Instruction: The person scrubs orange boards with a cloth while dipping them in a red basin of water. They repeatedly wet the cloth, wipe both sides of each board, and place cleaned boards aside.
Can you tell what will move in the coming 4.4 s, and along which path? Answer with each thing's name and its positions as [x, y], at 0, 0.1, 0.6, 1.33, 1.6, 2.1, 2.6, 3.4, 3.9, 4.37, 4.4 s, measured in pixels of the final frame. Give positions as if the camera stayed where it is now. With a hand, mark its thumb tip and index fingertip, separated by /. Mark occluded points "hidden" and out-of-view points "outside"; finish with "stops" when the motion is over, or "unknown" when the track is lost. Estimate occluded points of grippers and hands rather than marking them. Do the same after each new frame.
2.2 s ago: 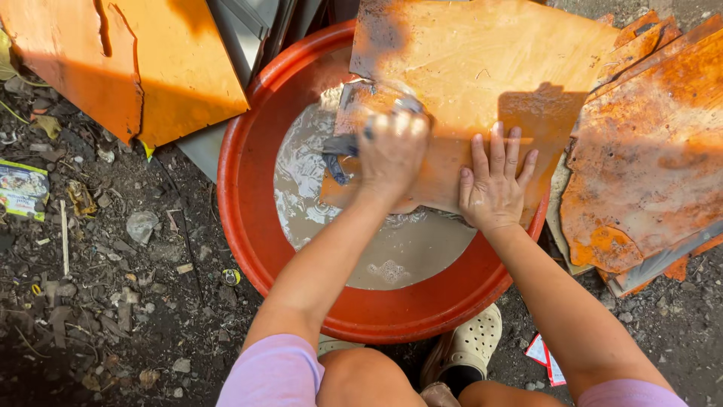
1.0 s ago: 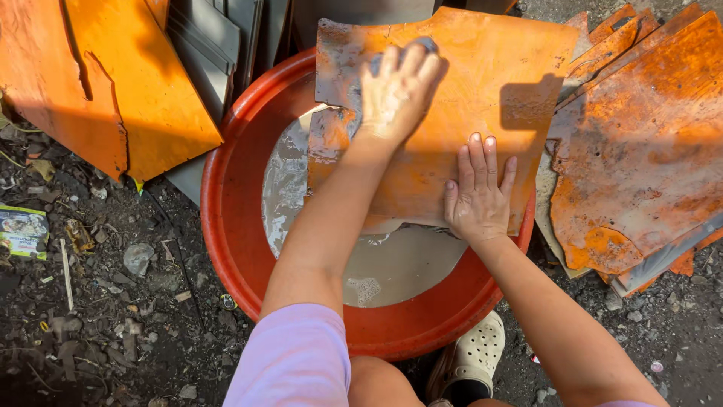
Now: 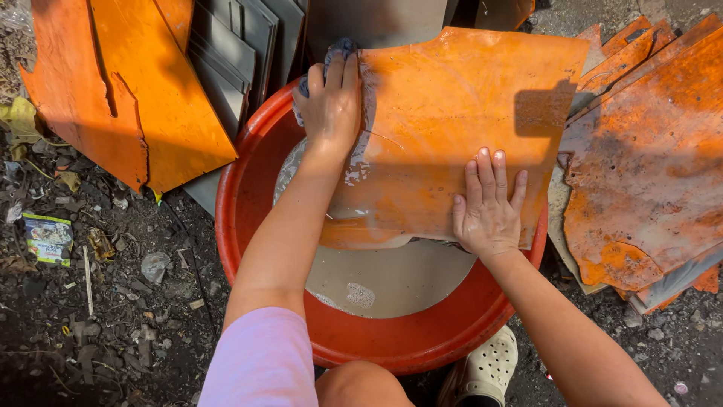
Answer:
blue-gray cloth: [333, 62] [336, 56] [349, 90] [335, 106] [338, 174] [323, 165] [348, 161] [373, 175] [357, 106] [325, 54] [321, 55]
left hand: [352, 88]/[349, 58] [354, 80]/[347, 51] [359, 110]/[357, 87] [363, 132]/[355, 131] [357, 185]/[348, 185] [334, 180]/[328, 176] [363, 182]/[357, 179] [428, 182]/[426, 173] [397, 114]/[390, 98] [350, 63]/[343, 60] [340, 63]/[333, 61]

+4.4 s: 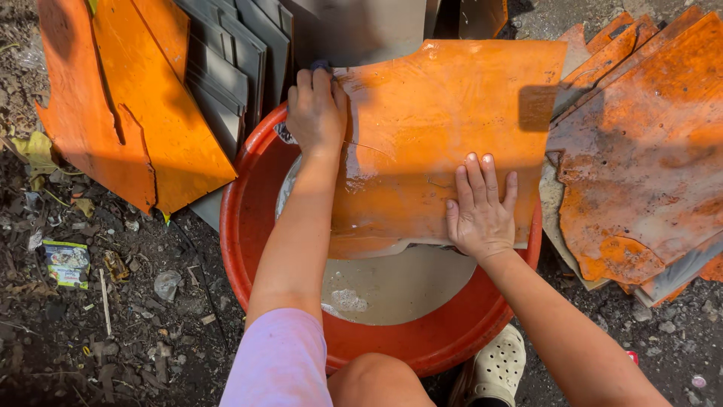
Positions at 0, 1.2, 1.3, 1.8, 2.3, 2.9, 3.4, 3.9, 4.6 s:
cracked orange board: [441, 145] [433, 144] [434, 143] [429, 146] [430, 147] [424, 141] [427, 146] [429, 146] [433, 141]
blue-gray cloth: [316, 72] [388, 101] [424, 114] [428, 114] [316, 86] [400, 126] [417, 170] [415, 152] [485, 210]
left hand: [335, 79]/[329, 77] [413, 116]/[415, 107] [464, 118]/[466, 113] [481, 106]/[471, 109] [338, 103]/[331, 103] [428, 135]/[427, 124] [404, 240]/[360, 175] [417, 234]/[367, 173] [421, 235]/[374, 170]
right hand: [451, 204]/[463, 168] [451, 202]/[462, 166] [452, 202]/[465, 165] [446, 203]/[459, 167] [442, 204]/[454, 166] [443, 199]/[454, 163] [401, 196]/[423, 161] [421, 179]/[424, 163] [485, 225]/[479, 211]

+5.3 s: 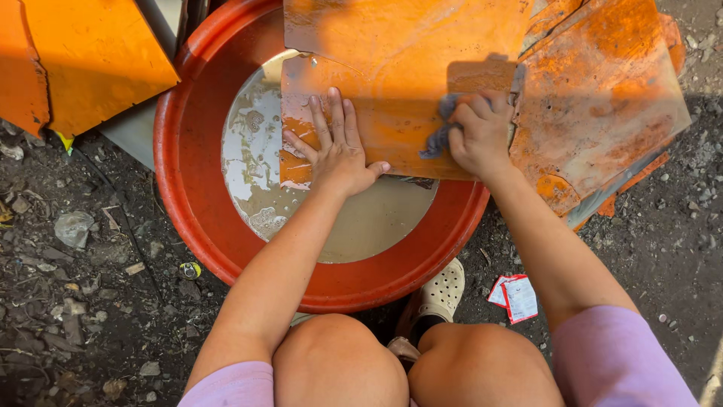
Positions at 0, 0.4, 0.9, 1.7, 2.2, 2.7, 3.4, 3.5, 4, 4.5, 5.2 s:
cracked orange board: [401, 77] [398, 81] [397, 81] [395, 74] [404, 82] [419, 80] [424, 70] [426, 68] [424, 75] [413, 75] [409, 87]
blue-gray cloth: [445, 122] [464, 173] [460, 183] [465, 74] [382, 212] [344, 241] [311, 131] [295, 157] [295, 135] [371, 83] [392, 154]
left hand: [388, 169]/[341, 101] [385, 172]/[339, 101] [383, 170]/[340, 99] [382, 170]/[339, 99] [331, 181]/[316, 132] [284, 198]/[272, 185] [315, 169]/[287, 129] [309, 167]/[286, 134] [311, 168]/[282, 136] [316, 165]/[284, 140] [338, 160]/[290, 121]
right hand: [456, 128]/[453, 121] [470, 180]/[467, 179] [467, 188]/[465, 188] [473, 56]/[481, 46] [392, 233]/[381, 223] [350, 249]/[330, 233] [318, 145]/[298, 114] [313, 166]/[295, 144] [305, 165]/[291, 125] [372, 104]/[375, 71] [405, 166]/[400, 141]

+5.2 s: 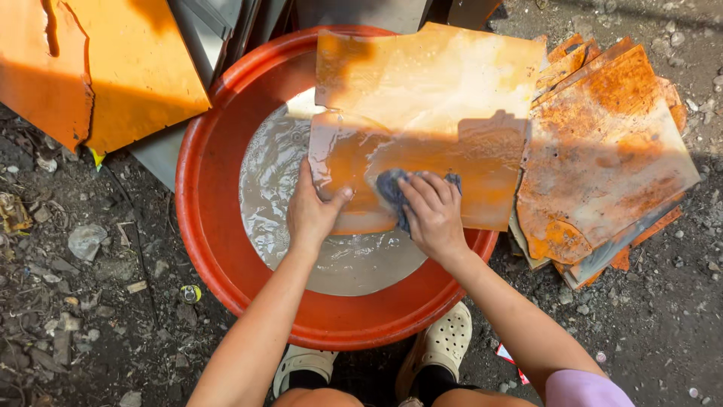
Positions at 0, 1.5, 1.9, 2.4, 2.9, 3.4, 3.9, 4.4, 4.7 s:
cracked orange board: [423, 131] [455, 140] [455, 134] [446, 142] [434, 142] [436, 151] [437, 146] [434, 147] [434, 155]
blue-gray cloth: [403, 192] [422, 176] [354, 121] [403, 83] [511, 118] [408, 220] [476, 158] [497, 111] [499, 96]
left hand: [351, 194]/[308, 155] [387, 208]/[336, 163] [391, 206]/[337, 159] [382, 209]/[333, 163] [375, 201]/[329, 152] [359, 203]/[321, 156] [258, 114]/[252, 81] [401, 105]/[393, 71] [383, 115]/[372, 77]
right hand: [415, 204]/[412, 180] [434, 184]/[417, 170] [355, 142]/[346, 119] [410, 104]/[400, 81] [504, 123]/[515, 101] [416, 245]/[400, 224] [468, 139]/[461, 126] [535, 76]/[518, 72] [554, 40]/[538, 31]

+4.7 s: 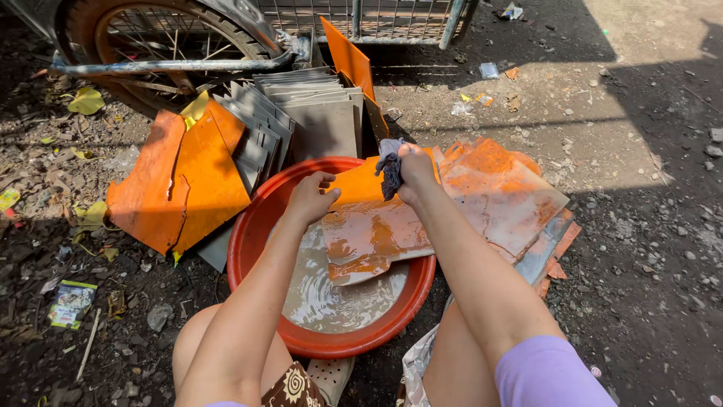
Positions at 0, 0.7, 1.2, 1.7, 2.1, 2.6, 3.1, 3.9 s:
blue-gray cloth: [390, 170] [388, 175] [420, 211] [349, 226] [359, 210] [400, 199] [438, 197] [336, 222]
left hand: [338, 191]/[331, 177] [330, 233]/[321, 223] [364, 267]/[318, 242] [368, 280]/[318, 253] stops
right hand: [402, 142]/[393, 140] [391, 151]/[386, 150] [422, 208]/[424, 190] [353, 237]/[346, 226] [362, 219]/[357, 206] [394, 211]/[393, 194] [432, 210]/[433, 196] [329, 238]/[317, 224]

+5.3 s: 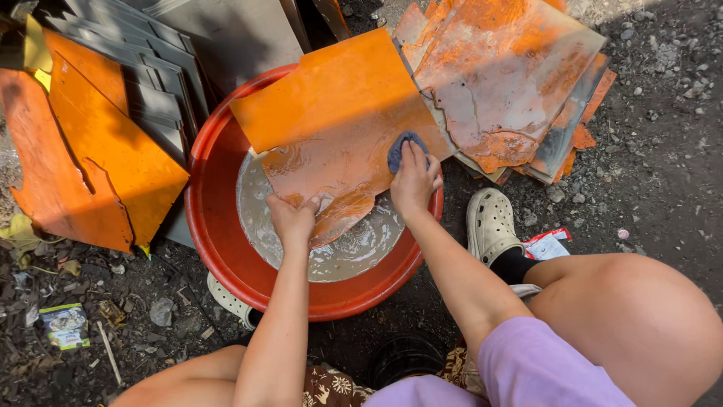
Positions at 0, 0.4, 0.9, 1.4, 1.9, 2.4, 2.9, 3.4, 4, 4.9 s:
cracked orange board: [339, 133] [217, 153] [212, 144] [227, 147] [238, 129] [235, 140] [229, 130] [224, 119] stops
blue-gray cloth: [406, 151] [287, 167] [360, 217] [356, 234] [247, 222] [328, 171] [324, 160] [213, 200] [291, 136] [274, 201]
left hand: [315, 201]/[284, 196] [191, 221]/[152, 207] [177, 218]/[139, 198] [197, 210]/[166, 192] [202, 180]/[189, 174] [205, 198]/[186, 181] [193, 194]/[170, 178] [172, 190]/[148, 171] [186, 192]/[163, 176] [185, 199]/[160, 182]
right hand: [402, 166]/[404, 144] [298, 184]/[293, 161] [369, 222]/[362, 204] [354, 249]/[345, 233] [259, 239]/[233, 197] [324, 172]/[327, 154] [321, 155]/[324, 149] [201, 216]/[203, 206] [266, 142]/[297, 101] [279, 226]/[272, 196]

